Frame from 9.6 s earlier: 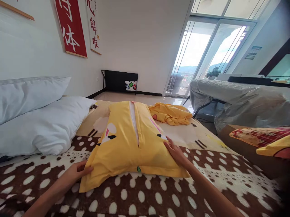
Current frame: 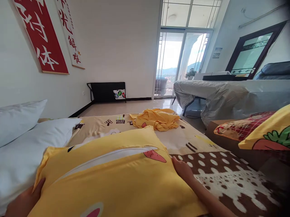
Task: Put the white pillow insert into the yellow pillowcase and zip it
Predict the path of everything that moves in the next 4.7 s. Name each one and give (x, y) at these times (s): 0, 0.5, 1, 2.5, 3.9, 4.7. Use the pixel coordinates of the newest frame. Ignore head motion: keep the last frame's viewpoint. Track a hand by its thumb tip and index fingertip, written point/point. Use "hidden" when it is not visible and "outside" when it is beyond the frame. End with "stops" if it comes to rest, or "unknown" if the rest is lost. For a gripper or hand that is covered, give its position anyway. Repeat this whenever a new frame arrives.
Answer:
yellow pillowcase with white pillow insert: (113, 176) (115, 171) (119, 163) (106, 158) (112, 158) (112, 158)
right hand: (174, 157)/(175, 159) (146, 141)/(144, 133) (149, 143)/(144, 138) (150, 138)/(145, 138) (153, 138)/(148, 137) (152, 139)/(148, 138)

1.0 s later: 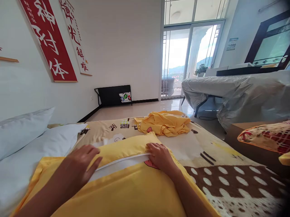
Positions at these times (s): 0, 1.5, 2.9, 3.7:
yellow pillowcase with white pillow insert: (116, 181) (103, 172) (109, 172) (110, 173)
left hand: (108, 156)/(106, 157) (140, 155)/(142, 154) (142, 153)/(148, 143) (145, 147)/(146, 147)
right hand: (153, 154)/(147, 148) (153, 149)/(148, 148) (157, 148)/(151, 147) (156, 149)/(151, 148)

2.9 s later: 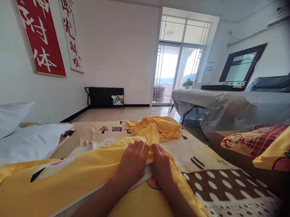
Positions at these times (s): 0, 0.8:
left hand: (141, 158)/(146, 147) (143, 151)/(144, 151)

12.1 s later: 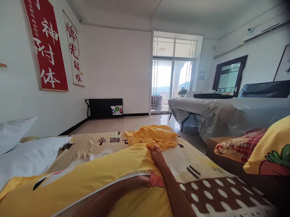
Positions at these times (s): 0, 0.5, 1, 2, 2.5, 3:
yellow pillowcase with white pillow insert: (97, 184) (89, 198) outside outside outside outside
right hand: (146, 147)/(145, 148) (156, 127)/(159, 129) (180, 117)/(176, 121) (163, 135)/(158, 137) (176, 152)/(178, 160) (169, 132)/(160, 138)

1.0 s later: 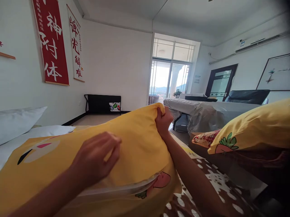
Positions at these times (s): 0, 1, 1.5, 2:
left hand: (119, 148)/(121, 147) (98, 129)/(95, 136) unknown
right hand: (160, 108)/(159, 112) (150, 120)/(148, 123) (158, 131)/(159, 137) (154, 118)/(149, 123)

